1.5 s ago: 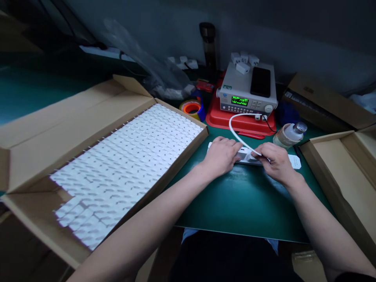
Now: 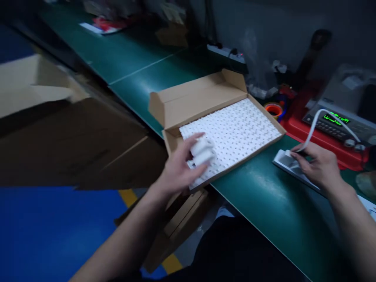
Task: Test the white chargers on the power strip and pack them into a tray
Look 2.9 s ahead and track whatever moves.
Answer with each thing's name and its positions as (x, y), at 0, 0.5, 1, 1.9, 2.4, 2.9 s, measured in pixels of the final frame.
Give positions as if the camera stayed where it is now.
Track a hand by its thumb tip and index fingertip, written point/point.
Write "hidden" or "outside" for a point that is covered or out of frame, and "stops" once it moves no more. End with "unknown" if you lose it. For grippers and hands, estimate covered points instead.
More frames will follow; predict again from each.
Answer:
white charging cable: (318, 114) (319, 114) (326, 120) (322, 122) (305, 131) (290, 138)
bunch of white chargers: (284, 156) (284, 156) (284, 156) (292, 165) (235, 155) (176, 134)
right hand: (292, 154)/(290, 153) (293, 153)/(290, 152) (312, 163)/(306, 164) (312, 163)/(307, 164) unknown

